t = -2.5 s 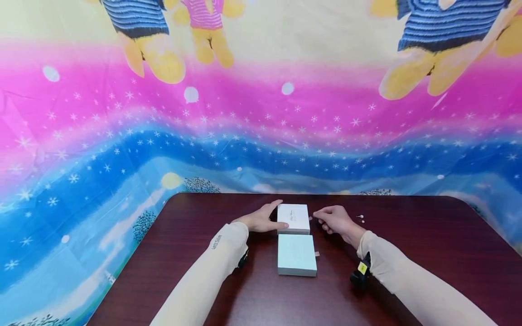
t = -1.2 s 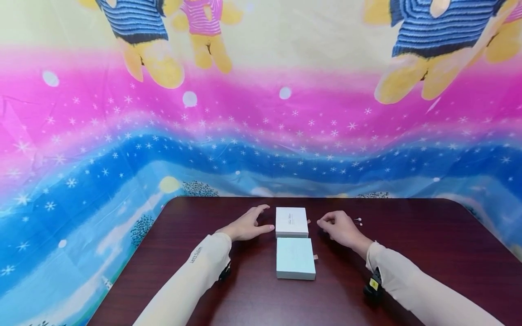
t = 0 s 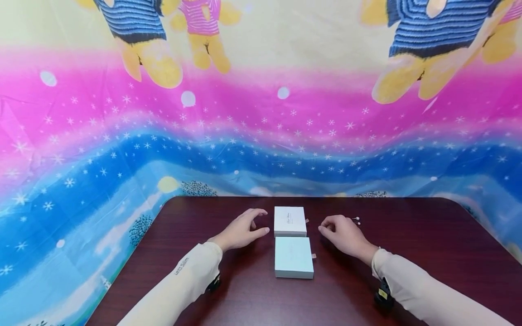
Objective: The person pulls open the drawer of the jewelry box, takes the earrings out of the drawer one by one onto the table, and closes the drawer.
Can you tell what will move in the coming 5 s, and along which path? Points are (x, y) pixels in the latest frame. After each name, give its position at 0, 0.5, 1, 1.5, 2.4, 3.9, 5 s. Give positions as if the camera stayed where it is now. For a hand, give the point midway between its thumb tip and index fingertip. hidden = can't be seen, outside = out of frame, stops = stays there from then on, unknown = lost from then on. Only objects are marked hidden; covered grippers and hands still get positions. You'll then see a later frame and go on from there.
left hand: (271, 222) (274, 226) (275, 230) (277, 237) (283, 248) (285, 255) (285, 257)
right hand: (323, 230) (323, 235) (322, 240) (320, 245) (318, 255) (316, 256) (315, 261)

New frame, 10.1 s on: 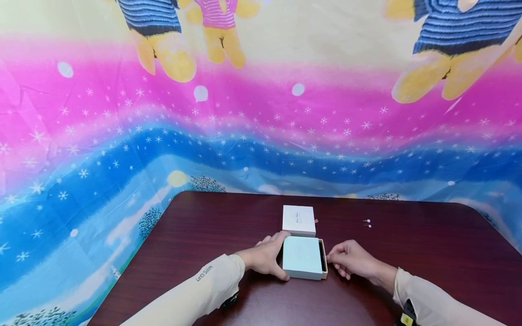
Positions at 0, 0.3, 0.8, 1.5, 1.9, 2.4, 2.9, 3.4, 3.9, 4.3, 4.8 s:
right hand: (331, 264) (331, 263) (332, 262) (334, 263) (334, 262) (336, 262) (339, 263) (341, 263) (343, 262) stops

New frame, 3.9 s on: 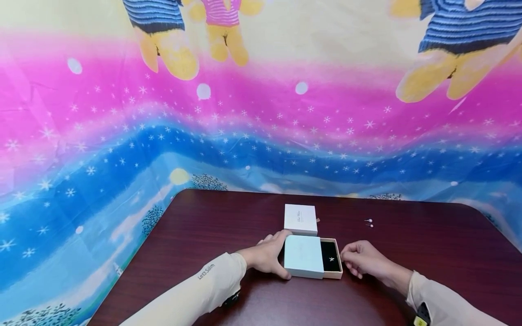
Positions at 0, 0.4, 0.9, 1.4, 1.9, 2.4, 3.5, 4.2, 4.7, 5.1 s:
tan jewelry box drawer with black lining: (330, 257) (331, 257) (332, 257) (333, 258) (336, 257) (337, 259) (341, 258) stops
right hand: (345, 262) (345, 261) (348, 262) (350, 262) (354, 263) (357, 263) (363, 262) (366, 264) stops

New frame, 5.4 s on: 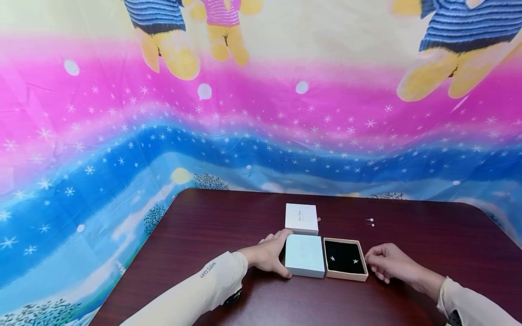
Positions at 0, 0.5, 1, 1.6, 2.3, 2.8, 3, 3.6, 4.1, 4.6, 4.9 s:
right hand: (368, 264) (368, 264) (369, 259) (373, 252) (370, 247) (365, 247) (364, 246) (358, 248) (354, 250) (349, 253) (347, 254)

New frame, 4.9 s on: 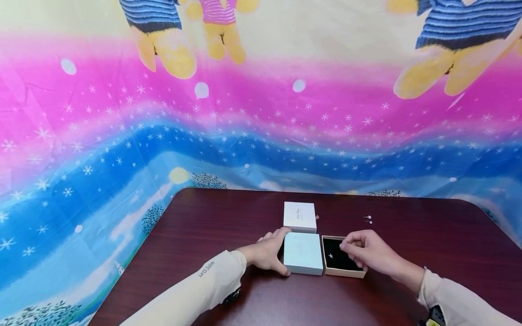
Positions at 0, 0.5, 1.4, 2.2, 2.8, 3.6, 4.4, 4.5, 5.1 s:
right hand: (345, 251) (341, 252) (336, 256) stops

